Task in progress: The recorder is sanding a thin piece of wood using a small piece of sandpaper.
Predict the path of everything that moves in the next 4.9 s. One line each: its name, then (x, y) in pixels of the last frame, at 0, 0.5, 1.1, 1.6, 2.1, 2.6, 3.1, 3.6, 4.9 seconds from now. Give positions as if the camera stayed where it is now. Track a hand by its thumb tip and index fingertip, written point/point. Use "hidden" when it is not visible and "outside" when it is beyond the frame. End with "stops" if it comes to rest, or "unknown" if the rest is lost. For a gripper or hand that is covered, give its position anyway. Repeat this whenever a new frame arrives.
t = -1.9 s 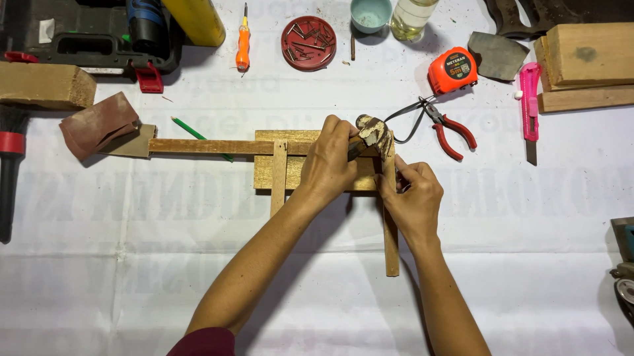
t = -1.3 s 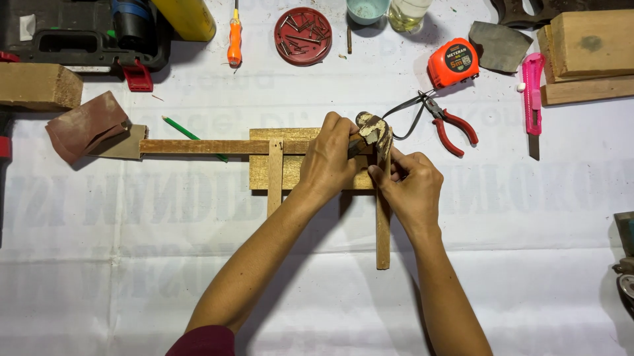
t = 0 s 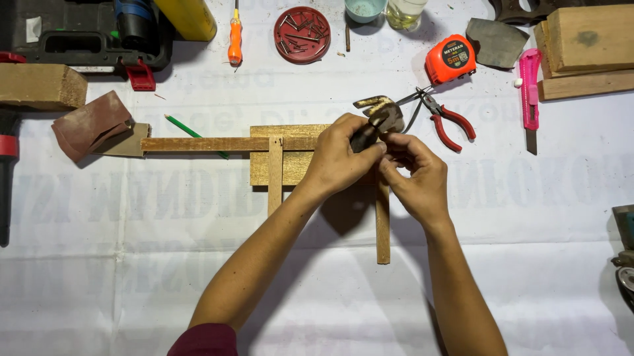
claw hammer: (374, 125) (389, 125) (387, 131) (381, 123) (359, 120) (363, 120) (362, 121) (363, 120) (388, 126)
left hand: (379, 148)/(371, 134) (405, 143)/(400, 128) (399, 148)/(402, 136) (394, 144)/(398, 134) (370, 136)/(370, 129) (374, 135)/(373, 131) (373, 133)/(372, 130) (372, 134)/(371, 133) (380, 147)/(376, 119)
right hand: (381, 158)/(388, 137) (402, 139)/(402, 132) (397, 141)/(397, 130) (394, 137)/(395, 111) (386, 138)/(385, 134) (384, 138)/(385, 136) (383, 139)/(383, 136) (379, 138)/(382, 137) (386, 139)/(388, 136)

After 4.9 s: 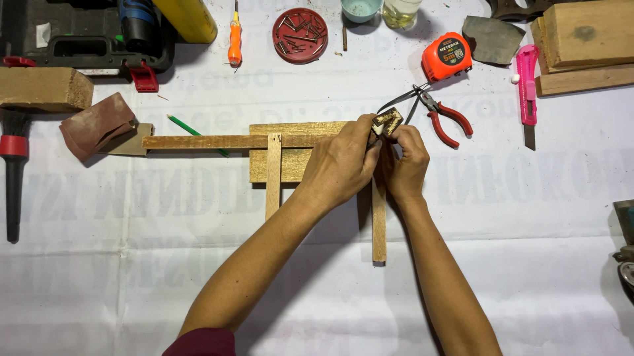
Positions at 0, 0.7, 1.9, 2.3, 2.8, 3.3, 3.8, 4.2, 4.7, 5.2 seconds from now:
claw hammer: (383, 127) (386, 124) (386, 125) (364, 121) (352, 125) (387, 121) (384, 129) (377, 126) (357, 122) (382, 128)
left hand: (375, 147)/(371, 119) (377, 145)/(373, 112) (377, 147)/(371, 124) (367, 140)/(358, 134) (354, 146)/(348, 139) (376, 146)/(368, 134) (375, 143)/(372, 117) (372, 144)/(363, 137) (360, 140)/(355, 128) (375, 145)/(374, 118)

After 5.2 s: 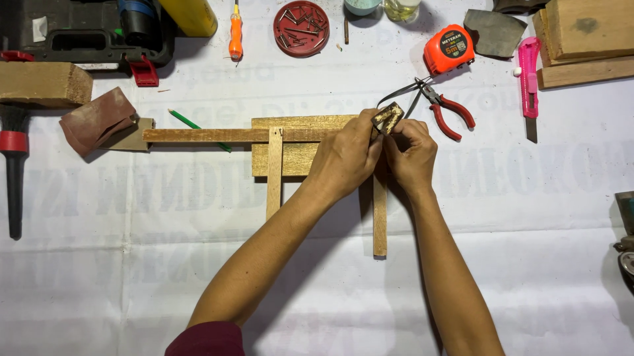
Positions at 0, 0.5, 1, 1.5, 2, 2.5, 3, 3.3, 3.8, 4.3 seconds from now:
claw hammer: (385, 121) (383, 111) (376, 123) (353, 113) (351, 115) (375, 125) (373, 123) (355, 123) (268, 150) (131, 201)
left hand: (378, 138)/(377, 111) (377, 134)/(369, 122) (371, 141)/(363, 133) (358, 135)/(351, 129) (355, 138)/(349, 130) (373, 142)/(367, 129) (369, 144)/(363, 138) (357, 143)/(349, 139) (268, 168)/(253, 146) (137, 217)/(115, 201)
right hand: (384, 134)/(387, 132) (384, 134)/(385, 129) (385, 133)/(386, 128) (380, 130)/(381, 128) (380, 131)/(382, 129) (384, 133)/(383, 130) (384, 133)/(384, 129) (376, 131)/(377, 123) (286, 164)/(277, 132) (147, 217)/(119, 184)

